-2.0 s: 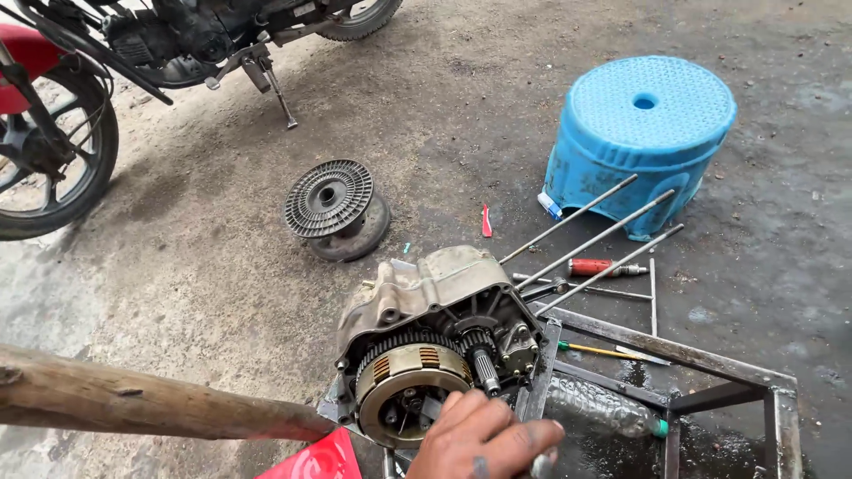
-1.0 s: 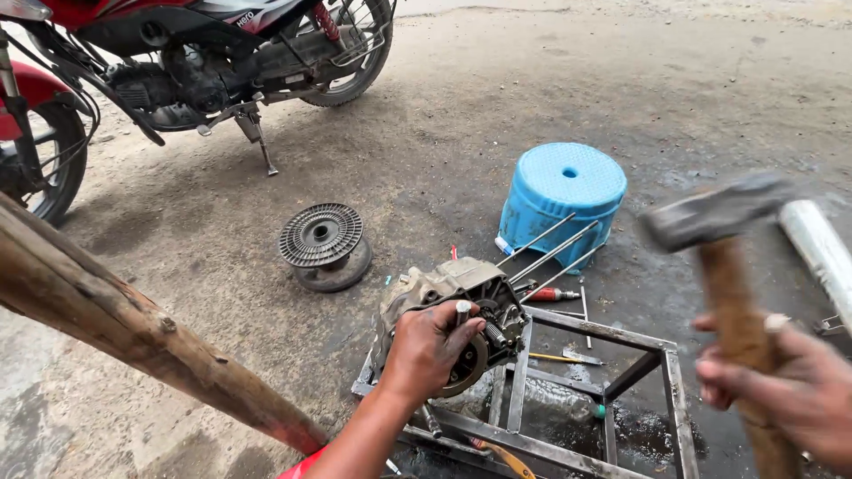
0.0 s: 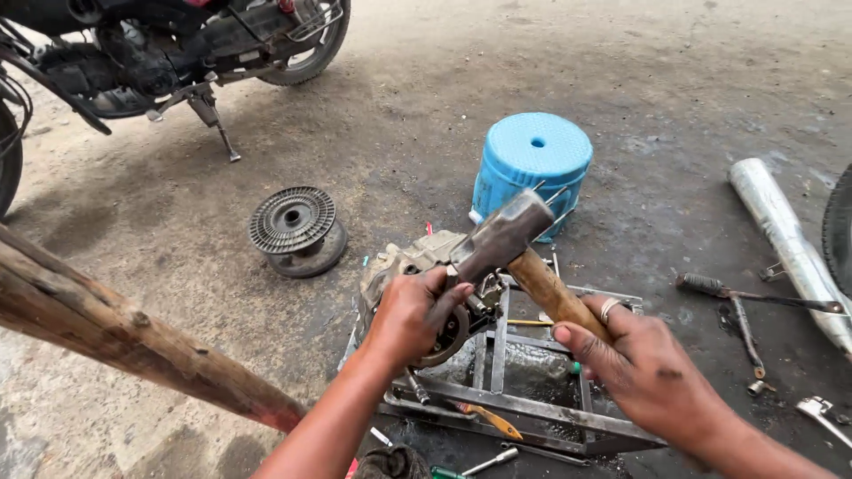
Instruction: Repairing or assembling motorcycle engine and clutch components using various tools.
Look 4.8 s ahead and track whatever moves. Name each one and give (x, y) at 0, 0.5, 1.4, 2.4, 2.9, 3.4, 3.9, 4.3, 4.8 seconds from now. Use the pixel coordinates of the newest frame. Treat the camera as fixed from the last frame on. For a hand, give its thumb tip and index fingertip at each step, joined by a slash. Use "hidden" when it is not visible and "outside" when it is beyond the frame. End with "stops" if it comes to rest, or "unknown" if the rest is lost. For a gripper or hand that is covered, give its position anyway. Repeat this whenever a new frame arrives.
wooden-handled sledge hammer: (532, 274) (551, 294) (566, 285) (554, 309) (535, 320) (450, 317) (507, 317) (591, 324) (532, 316)
steel chisel: (449, 279) (463, 285) (477, 293) (406, 295) (392, 323) (397, 318) (403, 314) (432, 299) (444, 306)
left hand: (467, 293)/(465, 292) (480, 298)/(464, 297) (488, 305)/(464, 306) (435, 297)/(433, 292) (416, 316)/(410, 307) (424, 322)/(417, 312) (424, 308)/(423, 302) (456, 299)/(443, 304) (458, 304)/(445, 300)
right hand: (557, 338)/(572, 328) (556, 331)/(559, 347) (560, 319)/(566, 347) (561, 333)/(563, 367) (542, 349)/(552, 375) (451, 351)/(490, 309) (528, 369)/(557, 334) (607, 367)/(618, 366) (539, 352)/(556, 344)

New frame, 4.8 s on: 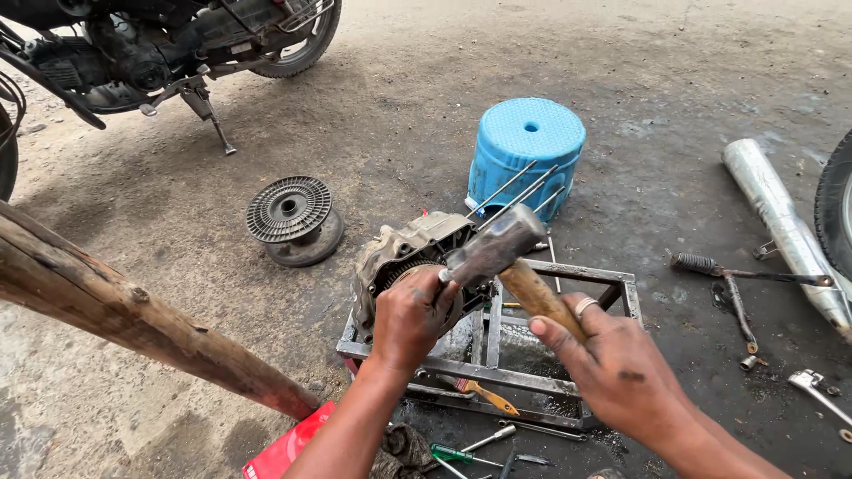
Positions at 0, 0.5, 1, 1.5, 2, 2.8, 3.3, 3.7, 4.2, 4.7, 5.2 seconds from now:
wooden-handled sledge hammer: (527, 286) (735, 207) (688, 283) (681, 306) (639, 309) (661, 247) (658, 290) (642, 299) (633, 303) (594, 312) (634, 356)
steel chisel: (442, 279) (448, 285) (417, 254) (490, 297) (475, 295) (489, 281) (479, 291) (479, 307) (486, 298) (478, 293) (482, 321)
left hand: (455, 278)/(442, 274) (465, 284)/(448, 287) (452, 260)/(449, 265) (527, 289)/(515, 285) (507, 273)/(492, 282) (505, 269)/(494, 273) (510, 271)/(492, 282) (515, 295)/(499, 295) (512, 289)/(498, 291) (513, 286)/(496, 289) (513, 305)/(506, 307)
right hand: (534, 319)/(551, 314) (626, 276)/(625, 271) (653, 318)/(648, 307) (659, 348)/(663, 323) (631, 339)/(622, 338) (683, 268)/(641, 281) (667, 310)/(647, 343) (654, 324)/(639, 352) (644, 322)/(628, 353) (616, 321)/(604, 362) (622, 362)/(615, 405)

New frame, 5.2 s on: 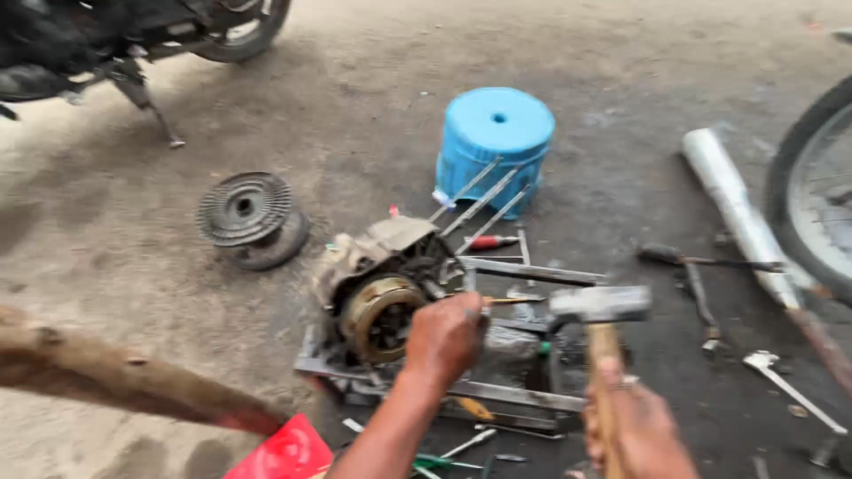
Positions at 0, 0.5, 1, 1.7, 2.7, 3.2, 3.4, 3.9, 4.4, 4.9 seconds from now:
wooden-handled sledge hammer: (604, 346) (614, 314) (609, 323) (608, 218) (631, 338) (607, 339) (599, 330) (576, 263) (566, 329) (587, 335)
steel chisel: (453, 318) (433, 302) (418, 291) (403, 290) (424, 298) (418, 297) (418, 294) (414, 293) (426, 312) (430, 300)
left hand: (485, 299)/(477, 302) (475, 289)/(460, 293) (438, 269)/(430, 272) (414, 275)/(404, 279) (449, 284)/(441, 274) (444, 282)/(437, 272) (442, 284)/(431, 272) (435, 283)/(424, 277) (449, 302)/(441, 295) (468, 293)/(457, 282)
right hand: (593, 353)/(586, 395) (598, 348)/(593, 332) (594, 354)/(590, 339) (565, 287)/(573, 295) (638, 360)/(629, 385) (617, 362)/(613, 386) (604, 353)/(594, 383) (590, 297)/(583, 315) (569, 354)/(579, 386) (595, 352)/(578, 389)

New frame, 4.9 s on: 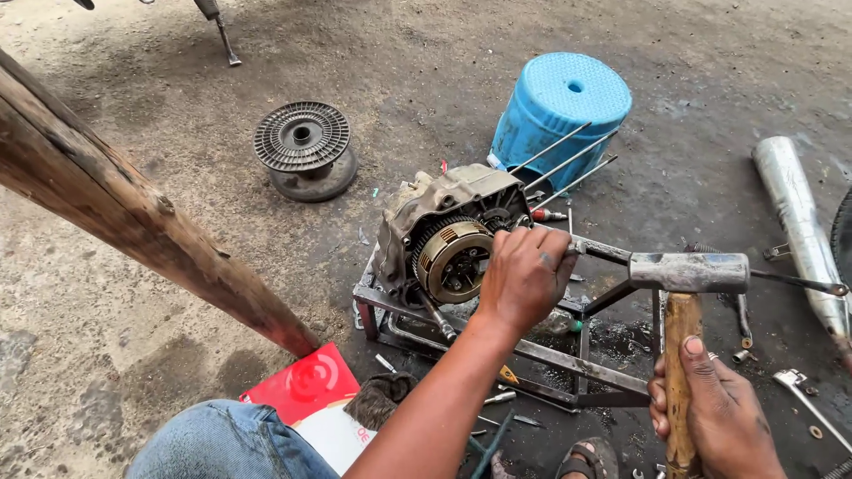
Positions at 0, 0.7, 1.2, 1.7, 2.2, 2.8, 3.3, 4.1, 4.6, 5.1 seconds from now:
wooden-handled sledge hammer: (684, 322) (677, 320) (677, 258) (641, 300) (686, 319) (672, 310) (632, 276) (652, 276) (641, 285) (634, 278)
left hand: (574, 258)/(566, 245) (557, 245)/(547, 237) (552, 242)/(544, 237) (551, 247)/(546, 242) (562, 253)/(563, 238) (564, 249)/(560, 234) (552, 248)/(550, 240) (566, 267)/(560, 263) (568, 269)/(568, 260) (575, 259)/(561, 250)
right hand: (694, 340)/(661, 373) (693, 336)/(653, 371) (712, 284)/(690, 320) (640, 314)/(644, 358) (661, 346)/(652, 343) (659, 331)/(644, 341) (655, 293)/(638, 334) (650, 301)/(630, 329) (615, 307)/(617, 304) (613, 304)/(617, 310)

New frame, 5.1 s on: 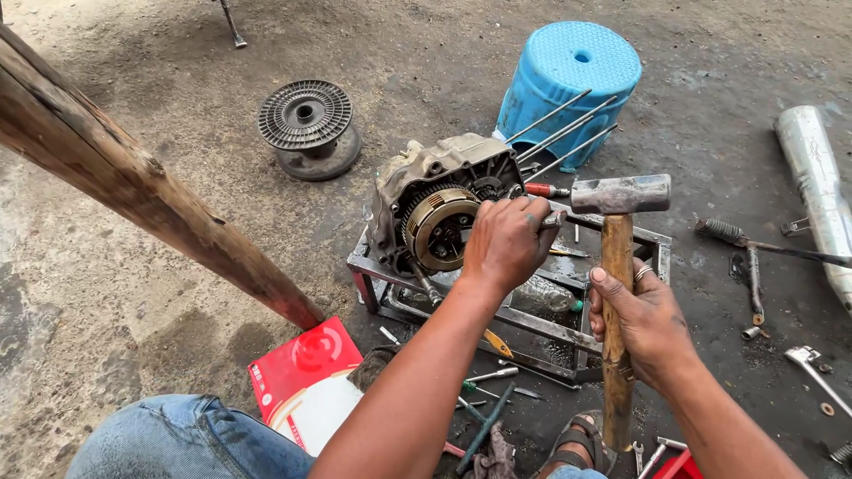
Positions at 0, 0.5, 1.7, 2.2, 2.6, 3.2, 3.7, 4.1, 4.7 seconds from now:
wooden-handled sledge hammer: (618, 246) (631, 248) (676, 296) (660, 303) (665, 301) (605, 266) (600, 284) (687, 309) (672, 305)
left hand: (557, 228)/(543, 220) (548, 219)/(531, 226) (558, 221)/(549, 225) (545, 229)/(539, 218) (546, 234)/(541, 215) (526, 220)/(526, 222) (520, 219)/(523, 222) (539, 225)/(542, 203) (530, 223)/(541, 204)
right hand: (596, 273)/(601, 280) (638, 261)/(603, 283) (670, 313)/(649, 337) (639, 321)/(629, 321) (644, 320)/(628, 321) (641, 274)/(606, 308) (618, 299)/(599, 331) (651, 326)/(642, 333) (655, 324)/(637, 327)

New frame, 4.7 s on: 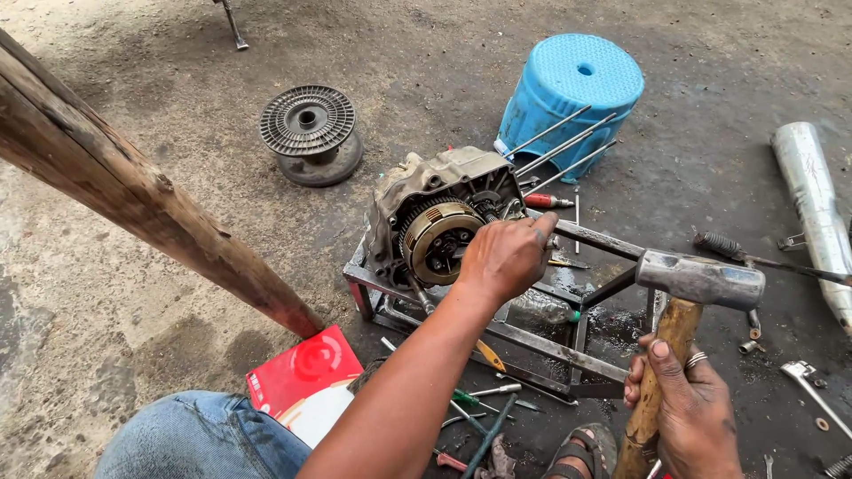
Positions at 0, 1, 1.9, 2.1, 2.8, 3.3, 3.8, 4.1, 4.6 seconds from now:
wooden-handled sledge hammer: (678, 326) (607, 287) (682, 321) (652, 317) (640, 306) (632, 330) (655, 337) (676, 320) (608, 187)
steel chisel: (514, 247) (505, 245) (503, 257) (500, 256) (508, 256) (504, 251) (495, 231) (496, 227) (483, 223)
left hand: (537, 239)/(549, 220) (522, 237)/(531, 227) (524, 243)/(531, 236) (522, 245)/(530, 232) (518, 240)/(526, 224) (542, 249)/(543, 220) (514, 214)/(516, 192) (508, 213)/(510, 185) (497, 202)/(487, 176)
right hand: (660, 345)/(641, 346) (604, 309)/(604, 352) (657, 335)/(638, 338) (669, 328)/(615, 337) (602, 328)/(583, 364) (635, 344)/(601, 371) (667, 353)/(634, 382) (687, 335)/(649, 363) (618, 214)/(653, 249)

